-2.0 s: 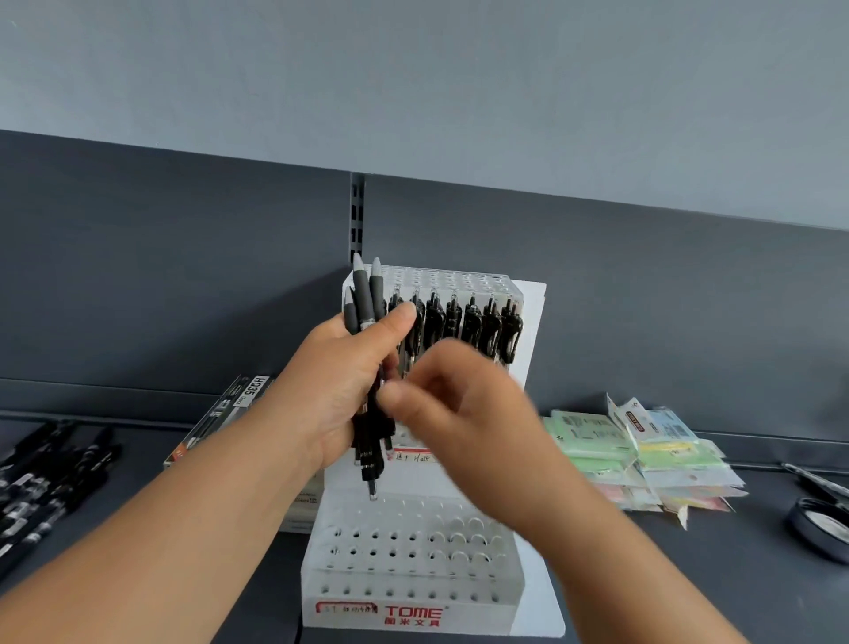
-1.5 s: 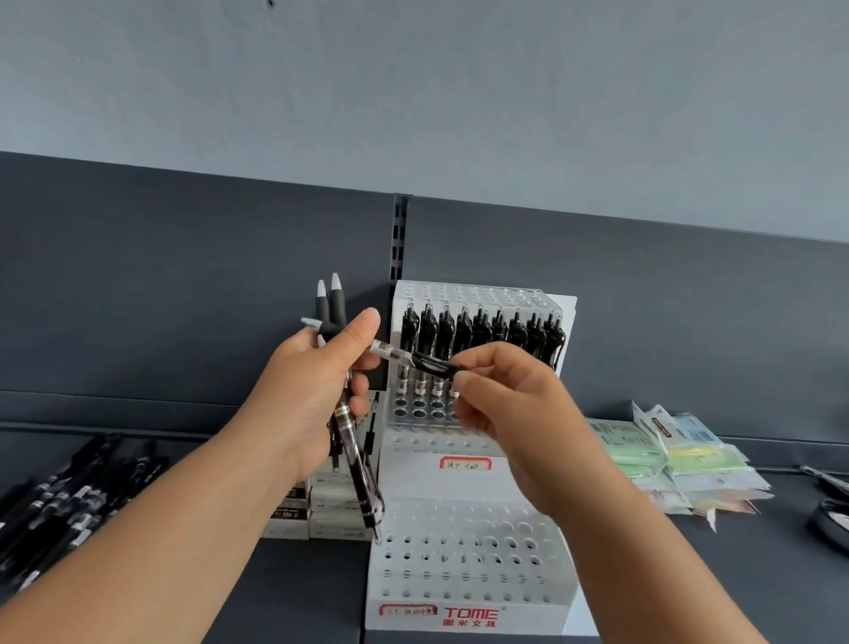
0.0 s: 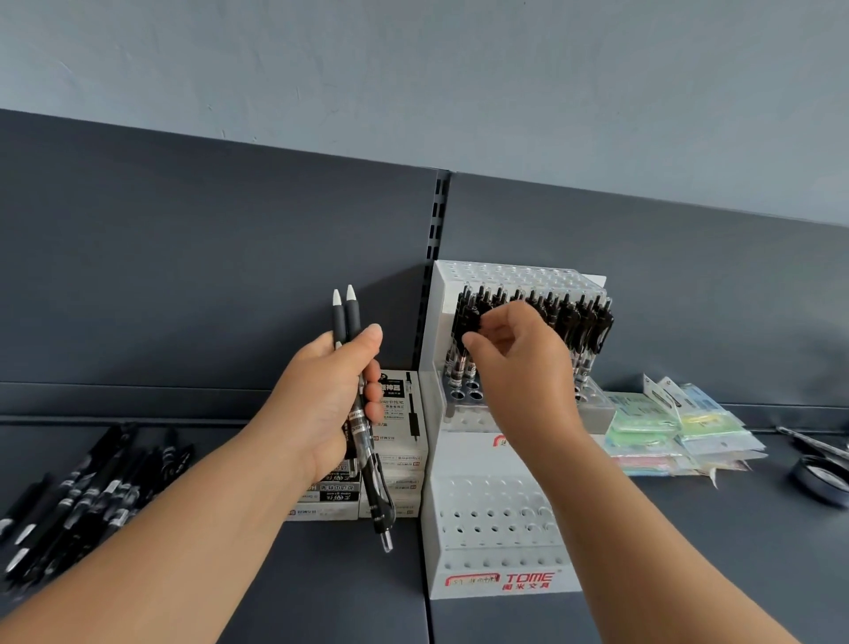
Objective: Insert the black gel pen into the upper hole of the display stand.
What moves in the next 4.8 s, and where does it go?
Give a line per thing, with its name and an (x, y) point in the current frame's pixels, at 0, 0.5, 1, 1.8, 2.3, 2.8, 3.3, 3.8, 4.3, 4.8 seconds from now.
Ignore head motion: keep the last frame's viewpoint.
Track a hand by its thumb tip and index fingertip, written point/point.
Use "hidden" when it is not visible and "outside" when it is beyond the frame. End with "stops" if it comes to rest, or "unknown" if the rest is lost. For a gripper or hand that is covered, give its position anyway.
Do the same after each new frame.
small bunch of black gel pens: (356, 398) (356, 364) (363, 376) (387, 371) (421, 374) hidden hidden hidden hidden hidden
black gel pen: (365, 445) (396, 414) (460, 355) (487, 340) (485, 349) hidden hidden hidden hidden hidden
black gel pen: hidden hidden hidden hidden hidden (479, 380) (535, 328) (502, 353) (510, 346) hidden
black gel pen: hidden hidden hidden hidden hidden (380, 368) (409, 353) (416, 361) (449, 323) (565, 329)
left hand: (383, 327)/(374, 347) (376, 306)/(379, 321) (404, 337)/(392, 350) (403, 343)/(420, 343) (444, 351)/(460, 360) (425, 360)/(428, 347) (435, 309)/(443, 328) (429, 328)/(449, 332) (436, 317)/(439, 302) (498, 372)/(501, 335)
right hand: (472, 326)/(479, 326) (399, 436)/(409, 434) (488, 362)/(498, 338) (501, 305)/(493, 299) (481, 305)/(493, 295) (520, 384)/(521, 376) (540, 303)/(535, 311) (507, 341)/(503, 356) (513, 344)/(507, 358) (611, 298)/(609, 306)

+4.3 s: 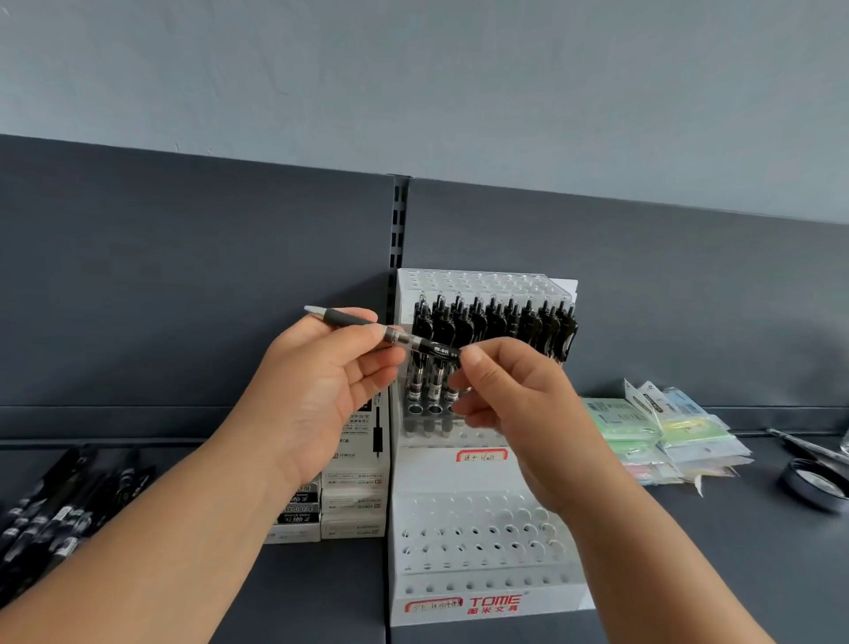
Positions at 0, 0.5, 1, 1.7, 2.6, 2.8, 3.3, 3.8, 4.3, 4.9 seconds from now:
bunch of black gel pens: hidden hidden hidden hidden hidden hidden hidden (7, 533) (23, 534) outside
black gel pen: (394, 336) (519, 338) (486, 352) (479, 367) hidden hidden hidden hidden hidden hidden
left hand: (380, 330)/(382, 314) (447, 385)/(451, 346) (443, 445)/(442, 380) (446, 447)/(436, 383) (45, 461)/(35, 389) outside outside outside (58, 523)/(29, 513) outside
right hand: (463, 356)/(456, 371) (566, 304)/(562, 313) (493, 309)/(491, 308) (479, 331)/(484, 344) (134, 467)/(166, 386) (41, 509)/(89, 429) (99, 512)/(137, 495) (114, 529)/(150, 520) (64, 546)/(98, 545) (87, 505)/(98, 523)

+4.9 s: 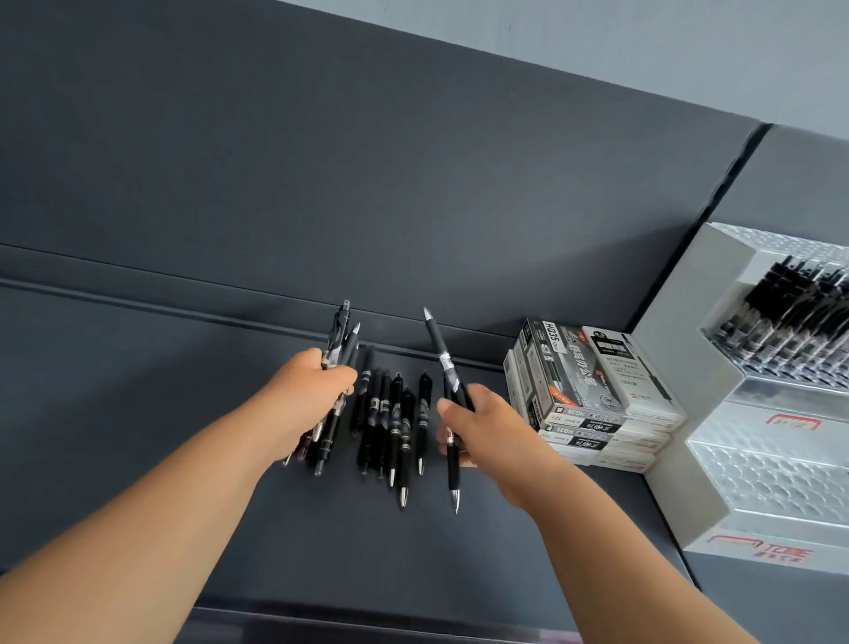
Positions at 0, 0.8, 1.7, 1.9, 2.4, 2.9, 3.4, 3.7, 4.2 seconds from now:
bunch of black gel pens: (329, 388) (694, 369) outside outside (837, 357) outside outside outside outside
black gel pen: (447, 364) (830, 286) outside outside outside outside hidden hidden hidden
black gel pen: (452, 445) (761, 345) outside outside outside outside outside outside outside
left hand: (350, 374)/(344, 381) (759, 384)/(733, 338) outside outside outside outside outside outside outside
right hand: (439, 398)/(443, 415) (750, 325)/(733, 332) outside outside outside outside outside outside outside

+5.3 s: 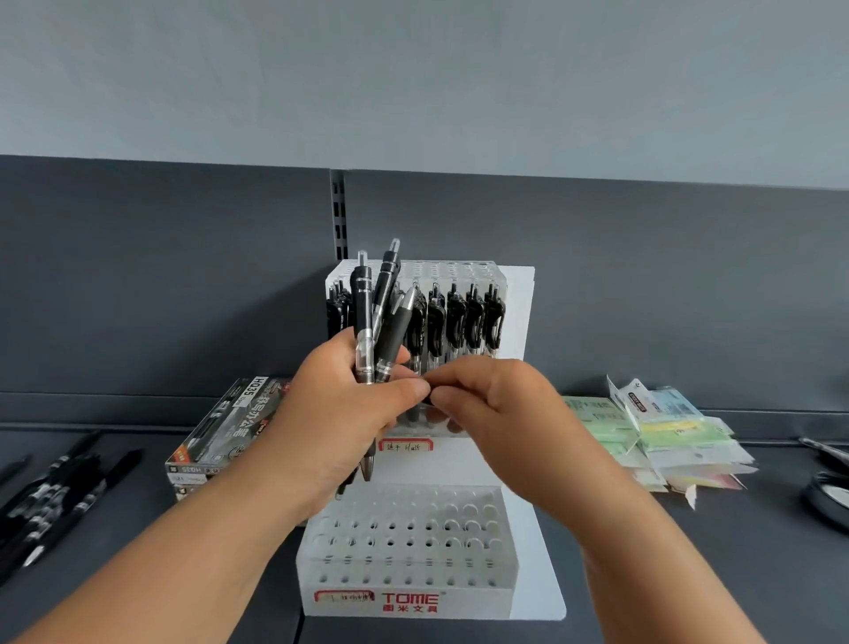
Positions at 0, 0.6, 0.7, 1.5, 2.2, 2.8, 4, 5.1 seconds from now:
bunch of black gel pens: (371, 365) (344, 376) (345, 375) (365, 380) (376, 357) (367, 366) (355, 352) (376, 358)
black gel pen: (427, 392) (462, 316) (457, 338) hidden hidden hidden hidden hidden
black gel pen: hidden hidden hidden (457, 356) (454, 437) (486, 327) (476, 340) hidden
black gel pen: hidden hidden hidden hidden hidden hidden (445, 390) (496, 341)
left hand: (422, 379)/(411, 354) (387, 374)/(386, 376) (390, 375)/(389, 378) (404, 377)/(409, 375) (412, 363)/(417, 345) (400, 372)/(409, 354) (400, 359)/(396, 354) (405, 351)/(417, 359)
right hand: (432, 385)/(410, 396) (474, 287)/(465, 283) (465, 307)/(460, 305) (496, 317)/(493, 321) (430, 401)/(416, 407) (491, 312)/(488, 317) (483, 395)/(479, 406) (497, 332)/(502, 345)

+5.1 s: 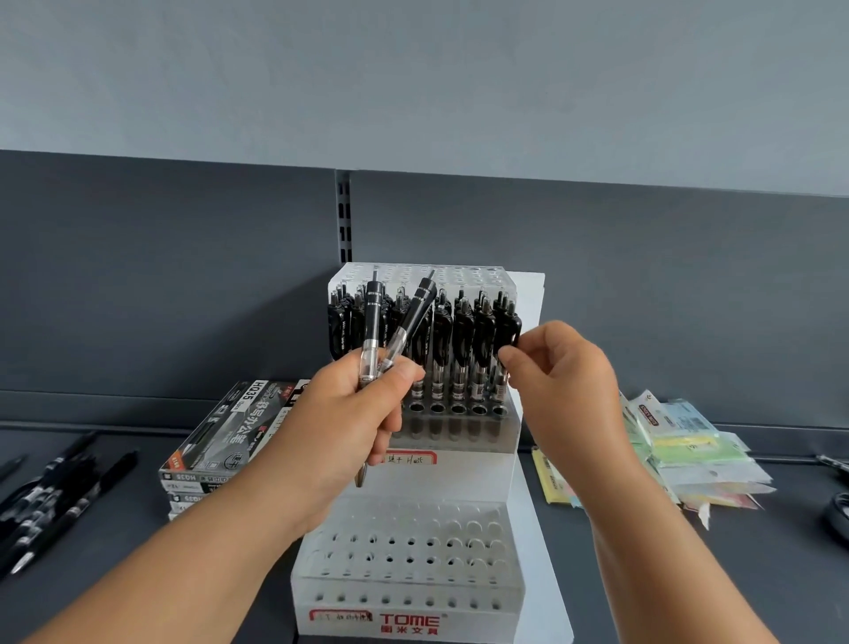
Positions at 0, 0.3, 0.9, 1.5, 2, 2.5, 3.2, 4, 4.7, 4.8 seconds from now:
bunch of black gel pens: (50, 502) (50, 502) (50, 502) (50, 502) (50, 502) (50, 502) (50, 502) (50, 502) (37, 522) (43, 519)
black gel pen: (394, 349) (411, 355) (347, 325) (308, 350) hidden hidden hidden hidden hidden hidden
black gel pen: (369, 372) (379, 378) (231, 375) (224, 367) (257, 381) (340, 330) (336, 367) hidden hidden hidden
left hand: (409, 361)/(422, 369) (417, 372)/(436, 388) (270, 370)/(293, 373) (257, 368)/(268, 395) (304, 394)/(293, 438) (317, 456)/(330, 392) (278, 444)/(294, 373) outside (39, 472)/(33, 459) (52, 481)/(42, 461)
right hand: (505, 342)/(511, 356) (483, 302)/(491, 305) (374, 277)/(367, 287) (319, 311)/(331, 317) (290, 353)/(279, 350) (360, 285)/(369, 289) (342, 322)/(368, 320) outside/(34, 390) (25, 501)/(99, 450) (25, 503)/(97, 457)

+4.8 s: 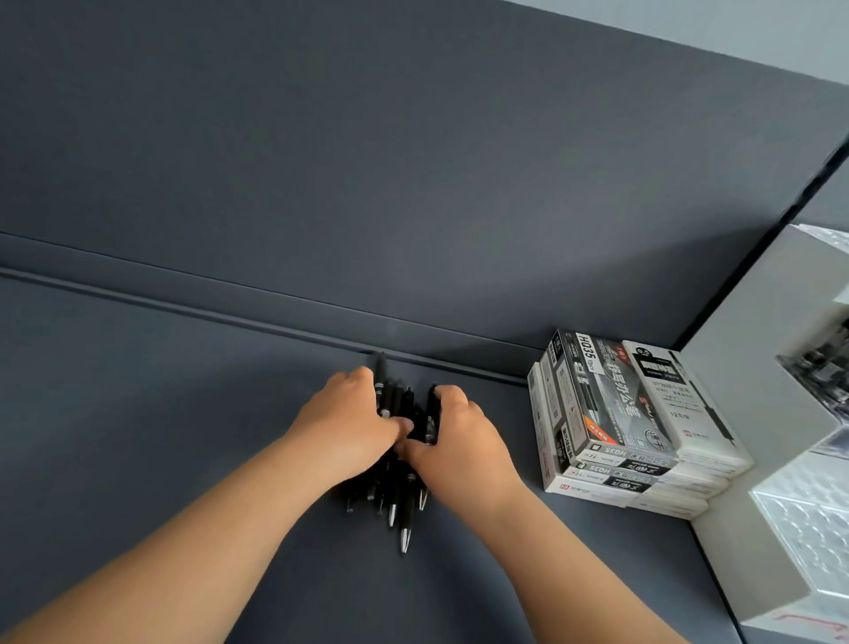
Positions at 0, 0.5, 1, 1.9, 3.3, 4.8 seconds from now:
bunch of black gel pens: (394, 449) (384, 451) (377, 446) (616, 446) outside outside
black gel pen: hidden hidden (423, 416) (722, 375) outside hidden
black gel pen: hidden hidden hidden (648, 376) outside outside
left hand: (410, 415)/(373, 386) (425, 427)/(397, 416) (407, 420)/(414, 403) (692, 424)/(683, 382) outside outside
right hand: (396, 436)/(432, 393) (410, 445)/(413, 407) (416, 438)/(408, 396) (699, 380)/(718, 352) outside outside

